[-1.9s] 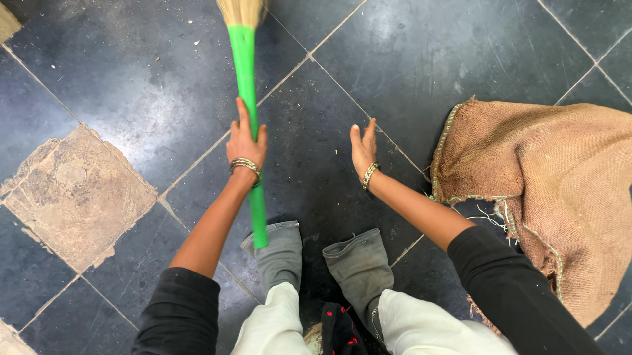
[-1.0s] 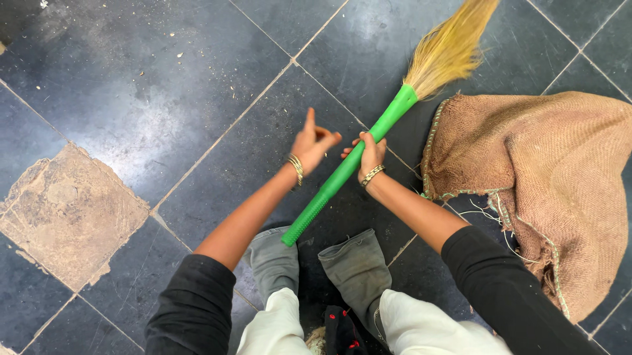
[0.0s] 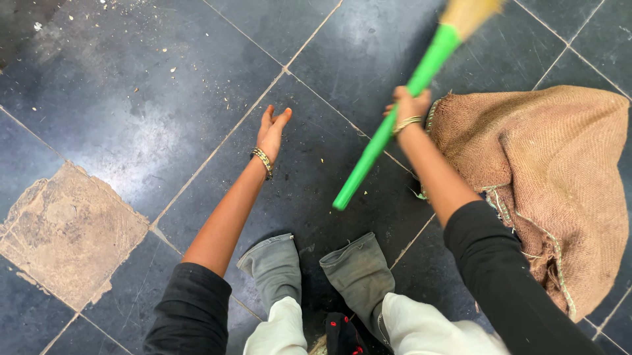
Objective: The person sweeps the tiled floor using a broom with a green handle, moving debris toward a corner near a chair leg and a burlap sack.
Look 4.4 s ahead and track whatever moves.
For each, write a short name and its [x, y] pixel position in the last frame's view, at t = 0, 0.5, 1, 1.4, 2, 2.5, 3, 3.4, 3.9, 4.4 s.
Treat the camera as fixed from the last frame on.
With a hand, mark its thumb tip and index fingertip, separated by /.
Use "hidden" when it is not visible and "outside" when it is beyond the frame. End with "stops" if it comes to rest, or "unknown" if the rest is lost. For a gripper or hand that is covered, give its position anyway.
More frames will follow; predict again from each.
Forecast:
grass broom with green handle: [433, 59] [487, 80] [344, 60] [350, 41] [372, 61] [308, 42] [320, 52] [262, 68] [249, 116] [230, 65]
left hand: [289, 111]/[268, 107] [295, 105]/[272, 96] [326, 93]/[307, 89] [338, 86]/[341, 95] [361, 138]/[356, 141] [336, 122]/[336, 128] [312, 118]/[312, 132] [255, 106]/[234, 104] [221, 135]/[197, 142] [206, 147]/[184, 152]
right hand: [398, 90]/[412, 86] [452, 90]/[454, 92] [358, 105]/[357, 84] [351, 102]/[352, 77] [352, 101]/[364, 90] [314, 99]/[320, 72] [312, 104]/[324, 81] [298, 122]/[294, 96] [296, 130]/[284, 106] [274, 109]/[271, 81]

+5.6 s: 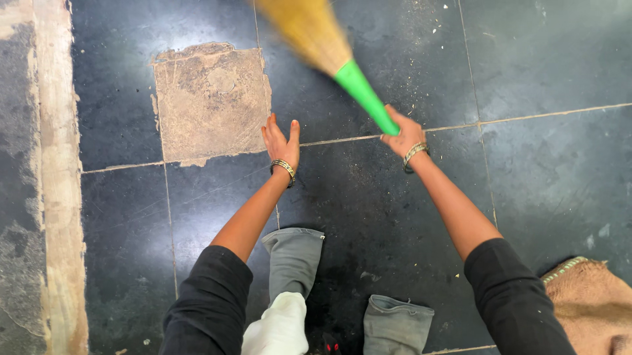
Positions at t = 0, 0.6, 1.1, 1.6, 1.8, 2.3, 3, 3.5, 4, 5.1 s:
grass broom with green handle: [359, 90] [377, 47] [244, 95] [204, 142] [238, 115] [352, 42] [403, 68] [445, 59] [472, 64] [508, 122]
left hand: [296, 123]/[272, 115] [292, 123]/[267, 116] [265, 117]/[280, 121] [233, 133]/[257, 138] [245, 123]/[258, 121] [263, 117]/[272, 117] [297, 115]/[302, 113] [314, 116]/[314, 115] [371, 107]/[365, 104] [463, 152]/[437, 133]
right hand: [381, 140]/[385, 106] [373, 119]/[393, 85] [293, 155]/[290, 109] [285, 180]/[256, 136] [299, 163]/[278, 128] [359, 119]/[365, 80] [424, 137]/[413, 114] [462, 144]/[457, 116] [471, 143]/[469, 118] [513, 209]/[509, 183]

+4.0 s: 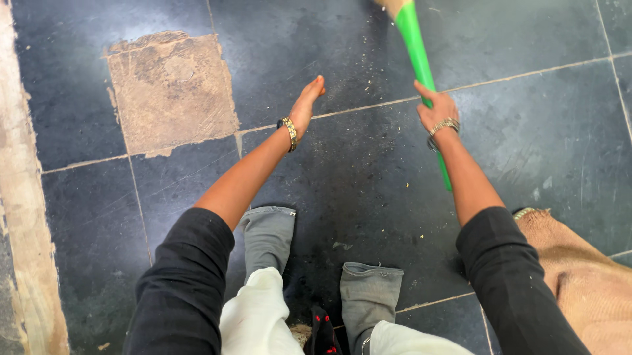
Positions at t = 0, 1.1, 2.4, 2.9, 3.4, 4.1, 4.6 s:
grass broom with green handle: [412, 35] [448, 87] [394, 159] [420, 133] [417, 123] [372, 138] [433, 104]
left hand: [319, 80]/[317, 80] [409, 117]/[389, 104] [389, 137]/[364, 108] [399, 155]/[376, 132] [381, 133]/[353, 117] [399, 164]/[384, 165] [412, 145]/[404, 116]
right hand: [419, 110]/[415, 87] [459, 167]/[454, 143] [445, 218]/[454, 181] [443, 191]/[455, 166] [442, 184]/[453, 162] [401, 201]/[403, 180] [442, 170]/[436, 165]

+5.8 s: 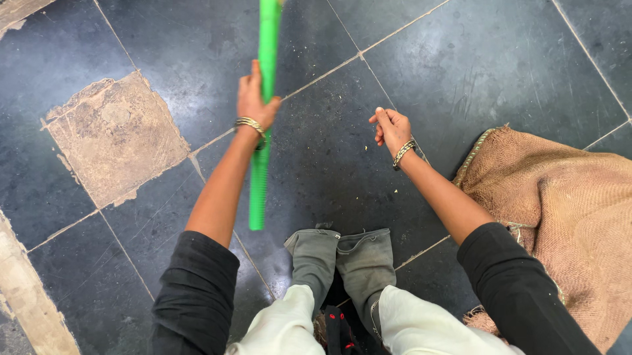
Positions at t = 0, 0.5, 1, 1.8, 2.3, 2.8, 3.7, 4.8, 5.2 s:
grass broom with green handle: [269, 25] [370, 81] [298, 33] [391, 47] [314, 5] [384, 19] [461, 74] [503, 61] [455, 63]
left hand: [276, 101]/[252, 59] [344, 131]/[344, 91] [302, 87]/[285, 45] [356, 104]/[366, 67] [330, 64]/[306, 26] [374, 92]/[360, 55] [361, 104]/[343, 73] [345, 97]/[329, 71] [348, 97]/[332, 73]
right hand: [379, 108]/[374, 122] [362, 111]/[351, 122] [381, 112]/[370, 122] [393, 109]/[380, 119] [392, 108]/[381, 117] [391, 92]/[371, 97] [408, 106]/[418, 110] [423, 112]/[471, 100] [411, 129]/[451, 103]

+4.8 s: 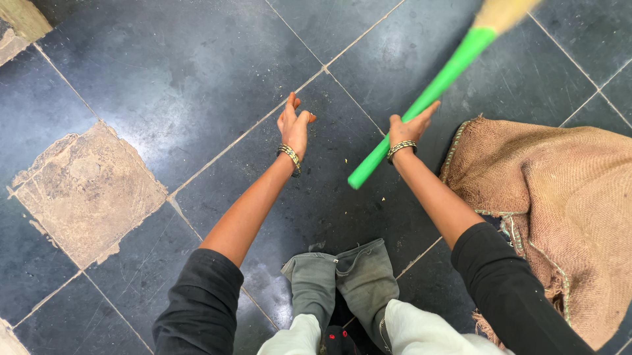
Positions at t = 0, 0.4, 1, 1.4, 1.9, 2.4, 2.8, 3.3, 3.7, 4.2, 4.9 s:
grass broom with green handle: [462, 58] [417, 65] [405, 27] [490, 96] [400, 61] [433, 51] [392, 85] [377, 53] [360, 69] [406, 32] [396, 29]
left hand: [312, 119]/[292, 95] [315, 118]/[296, 95] [318, 119]/[299, 97] [316, 111]/[296, 91] [323, 103]/[300, 89] [318, 107]/[295, 92] [317, 110]/[295, 97] [314, 109]/[293, 96] [312, 106]/[292, 94] [344, 112]/[326, 88] [335, 111]/[333, 80]
right hand: [394, 118]/[439, 100] [386, 136]/[420, 105] [374, 131]/[403, 92] [415, 133]/[459, 129] [366, 131]/[400, 106] [382, 126]/[418, 103] [348, 155]/[386, 128] [353, 139]/[372, 111] [344, 141]/[355, 129] [373, 112]/[383, 99] [362, 96]/[374, 99]

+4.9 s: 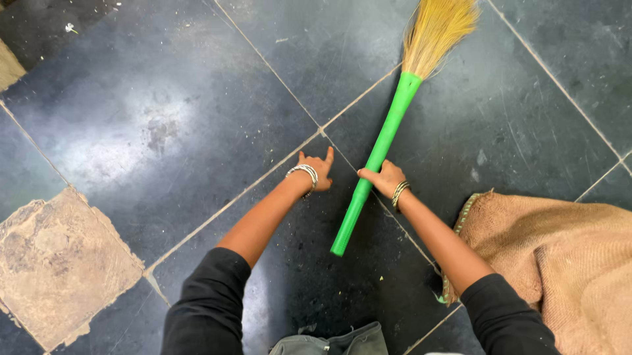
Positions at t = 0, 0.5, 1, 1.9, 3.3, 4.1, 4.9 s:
grass broom with green handle: [401, 101] [363, 105] [354, 110] [375, 95] [537, 303] outside [236, 301]
left hand: [331, 182]/[330, 146] [319, 188]/[336, 151] [321, 195]/[340, 156] [370, 196]/[334, 188] outside/[323, 353] outside outside
right hand: [361, 172]/[374, 170] [352, 185]/[371, 173] [343, 190]/[368, 178] [371, 182]/[379, 189] outside outside outside

